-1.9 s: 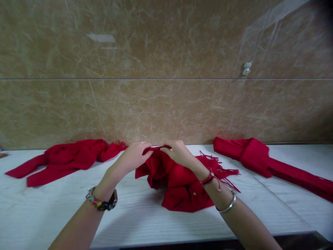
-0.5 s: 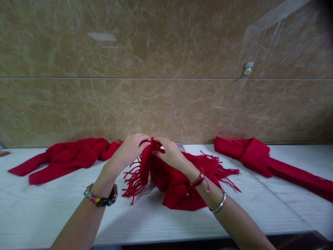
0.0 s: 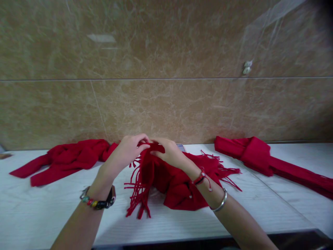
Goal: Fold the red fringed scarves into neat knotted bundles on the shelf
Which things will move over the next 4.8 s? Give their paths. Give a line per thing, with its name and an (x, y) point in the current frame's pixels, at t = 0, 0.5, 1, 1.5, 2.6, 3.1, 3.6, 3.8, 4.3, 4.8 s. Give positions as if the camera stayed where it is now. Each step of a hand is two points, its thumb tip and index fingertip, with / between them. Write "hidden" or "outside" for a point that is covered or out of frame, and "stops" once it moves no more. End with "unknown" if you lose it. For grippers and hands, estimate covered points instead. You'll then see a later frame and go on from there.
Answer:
red fringed scarf: (173, 181) (172, 180) (170, 177) (166, 176) (166, 169) (170, 174) (168, 172) (168, 175) (165, 175) (163, 172)
left hand: (148, 145)/(148, 144) (148, 145)/(149, 148) (134, 139)/(135, 141) (130, 144)/(131, 142) (121, 142)/(122, 145) (156, 154)/(155, 155) (136, 139)/(135, 142) (132, 139)/(131, 142) (154, 156)/(153, 158) (127, 145)/(127, 150)
right hand: (153, 151)/(150, 143) (153, 150)/(149, 152) (157, 151)/(155, 152) (159, 154)/(156, 154) (162, 155)/(161, 155) (162, 156)/(160, 156) (163, 158)/(161, 155) (159, 161)/(157, 158) (159, 155)/(155, 155) (163, 155)/(163, 155)

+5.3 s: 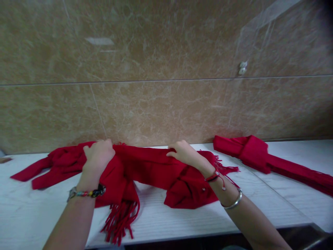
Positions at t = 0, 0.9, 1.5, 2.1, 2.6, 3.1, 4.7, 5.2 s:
red fringed scarf: (158, 170) (161, 169) (159, 174) (157, 172) (157, 178) (153, 166) (148, 176) (150, 176)
right hand: (168, 154)/(168, 154) (171, 153)/(170, 153) (168, 154)/(167, 154) (175, 153)/(172, 154) (169, 150)/(164, 151) (177, 147)/(176, 149) (171, 152)/(167, 153) (172, 152)/(168, 152)

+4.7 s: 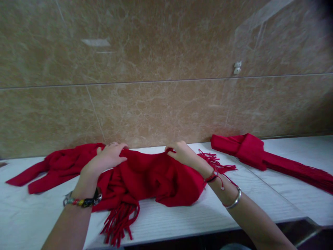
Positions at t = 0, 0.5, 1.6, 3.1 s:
red fringed scarf: (146, 176) (147, 176) (144, 180) (130, 183)
left hand: (125, 153)/(126, 149) (145, 146)/(148, 148) (152, 150)/(154, 152) (122, 160)/(124, 157)

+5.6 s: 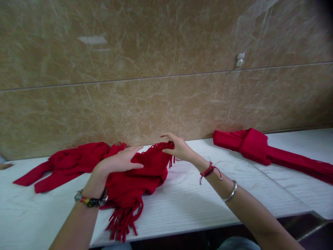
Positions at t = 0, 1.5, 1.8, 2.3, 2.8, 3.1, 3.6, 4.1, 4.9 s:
red fringed scarf: (133, 182) (132, 181) (117, 178) (139, 177) (159, 184) (169, 178) (164, 180) (145, 171) (135, 179)
left hand: (149, 166)/(153, 150) (133, 159)/(137, 143) (155, 152)/(154, 141) (139, 137)/(140, 140) (167, 143)/(170, 145) (172, 152)/(176, 155) (177, 164)/(177, 153) (176, 168)/(179, 167) (169, 173)/(169, 167)
right hand: (164, 150)/(159, 139) (161, 149)/(154, 148) (162, 142)/(157, 142) (168, 144)/(163, 144) (218, 105)/(214, 107) (205, 131)/(204, 133) (184, 159)/(182, 161) (184, 166)/(183, 168) (188, 173)/(185, 174)

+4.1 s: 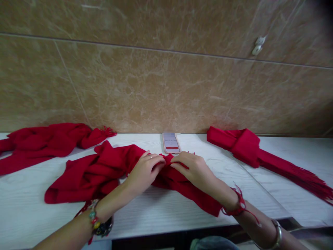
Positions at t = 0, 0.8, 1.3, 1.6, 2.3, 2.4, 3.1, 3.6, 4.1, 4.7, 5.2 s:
red fringed scarf: (122, 167) (106, 177) (110, 176) (112, 176) (117, 176) (118, 176) (110, 179) (128, 182) (124, 171) (122, 181) (117, 170)
left hand: (162, 165)/(166, 164) (152, 172)/(154, 163) (162, 180)/(166, 168) (147, 164)/(153, 163) (158, 171)/(160, 163) (164, 174)/(167, 165) (162, 170)/(165, 168) (153, 128)/(155, 132) (134, 123)/(137, 128) (153, 146)/(155, 143) (131, 130)/(133, 137)
right hand: (173, 165)/(170, 166) (176, 173)/(172, 174) (174, 169)/(168, 170) (181, 171)/(178, 170) (182, 169)/(178, 171) (180, 169)/(175, 170) (173, 167)/(171, 169) (183, 134)/(187, 135) (166, 139)/(166, 142) (165, 144)/(159, 144) (175, 127)/(167, 127)

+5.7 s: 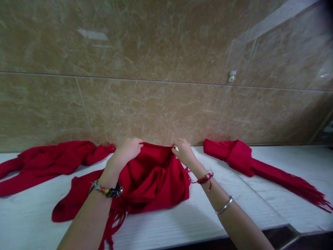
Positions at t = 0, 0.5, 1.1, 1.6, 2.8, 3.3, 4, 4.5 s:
red fringed scarf: (136, 189) (137, 189) (137, 174) (144, 169) (142, 178) (142, 176) stops
left hand: (141, 145)/(142, 150) (160, 146)/(164, 149) (148, 133)/(150, 138) (112, 132)/(113, 136) (132, 141)/(133, 143) (137, 144)/(143, 146) (133, 143)/(137, 147) (115, 140)/(118, 144)
right hand: (174, 148)/(171, 148) (167, 150)/(164, 148) (183, 139)/(178, 139) (208, 144)/(200, 142) (154, 144)/(153, 146) (162, 145)/(157, 147) (162, 145)/(162, 147) (170, 142)/(164, 143)

